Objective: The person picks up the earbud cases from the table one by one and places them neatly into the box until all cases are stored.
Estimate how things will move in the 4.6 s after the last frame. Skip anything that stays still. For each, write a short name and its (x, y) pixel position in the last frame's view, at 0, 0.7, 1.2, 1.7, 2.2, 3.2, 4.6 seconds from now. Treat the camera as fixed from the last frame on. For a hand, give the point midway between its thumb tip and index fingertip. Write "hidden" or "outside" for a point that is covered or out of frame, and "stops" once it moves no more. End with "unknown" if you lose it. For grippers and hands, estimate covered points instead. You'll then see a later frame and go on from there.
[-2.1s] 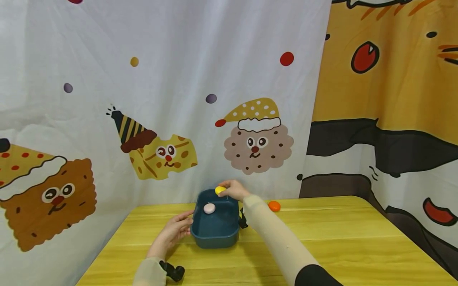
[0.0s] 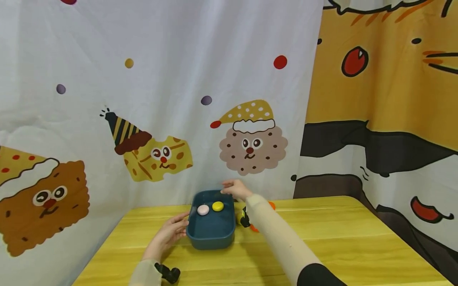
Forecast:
right hand: (222, 189) (251, 192) (266, 196) (268, 201) (267, 204) (267, 207) (268, 199)

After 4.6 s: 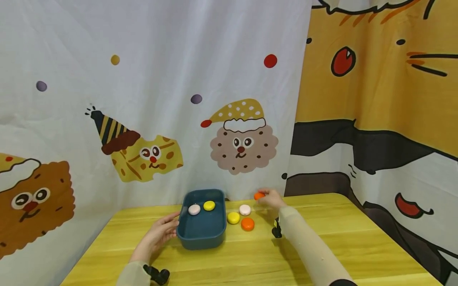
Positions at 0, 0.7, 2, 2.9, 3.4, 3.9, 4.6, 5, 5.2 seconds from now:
orange earbud case: (260, 196) (258, 190) (253, 184) (245, 182) (238, 183) (236, 182) (230, 183) (229, 185) (227, 186)
right hand: (259, 197) (257, 191) (252, 184) (244, 183) (238, 183) (235, 183) (229, 184) (227, 186) (225, 186)

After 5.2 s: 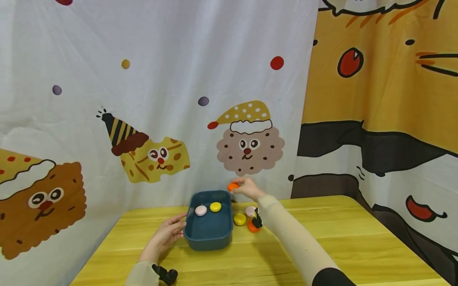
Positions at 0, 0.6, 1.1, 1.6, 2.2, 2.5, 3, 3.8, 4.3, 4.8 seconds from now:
orange earbud case: (233, 187) (226, 186) (219, 187) (215, 189) (209, 192) (206, 194) (204, 195) (200, 200) (201, 219) (201, 219)
right hand: (232, 187) (224, 188) (218, 188) (213, 190) (207, 193) (205, 195) (202, 196) (199, 202) (198, 201) (199, 198)

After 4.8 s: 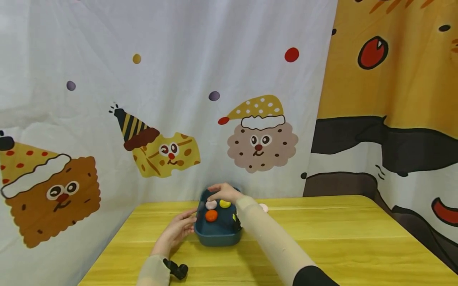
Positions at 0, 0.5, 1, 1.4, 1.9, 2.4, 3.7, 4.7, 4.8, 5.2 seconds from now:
orange earbud case: (264, 226) (264, 226) (264, 226) (264, 226) (264, 226) (264, 225) (264, 224) (265, 218) (265, 217) (266, 213)
right hand: (209, 194) (223, 181) (244, 187) (258, 198) (264, 213) (262, 219) (262, 225) (263, 220) (264, 218) (265, 214)

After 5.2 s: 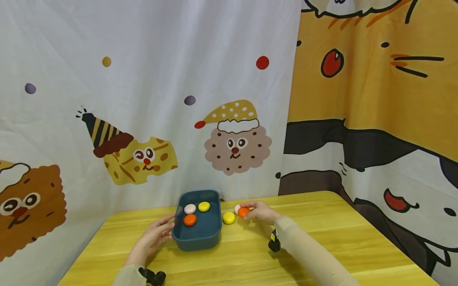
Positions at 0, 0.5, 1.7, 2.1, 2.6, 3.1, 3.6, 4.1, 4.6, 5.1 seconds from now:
orange earbud case: (244, 212) (242, 206) (241, 197) (240, 194) (236, 190) (233, 189) (228, 187) (223, 186) (219, 188) (212, 190)
right hand: (243, 214) (241, 207) (240, 198) (238, 195) (235, 191) (232, 189) (227, 187) (222, 187) (217, 188) (211, 191)

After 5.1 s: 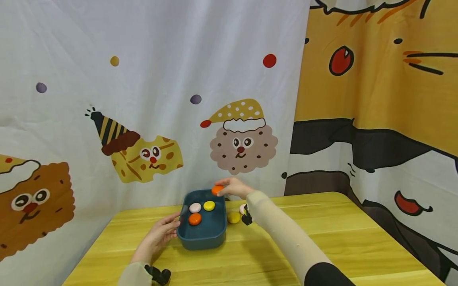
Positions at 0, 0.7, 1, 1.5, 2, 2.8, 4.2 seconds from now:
orange earbud case: (218, 190) (213, 192) (210, 193) (208, 193) (207, 194) (203, 197) (204, 212)
right hand: (216, 190) (211, 193) (209, 193) (206, 194) (205, 194) (202, 197) (201, 196)

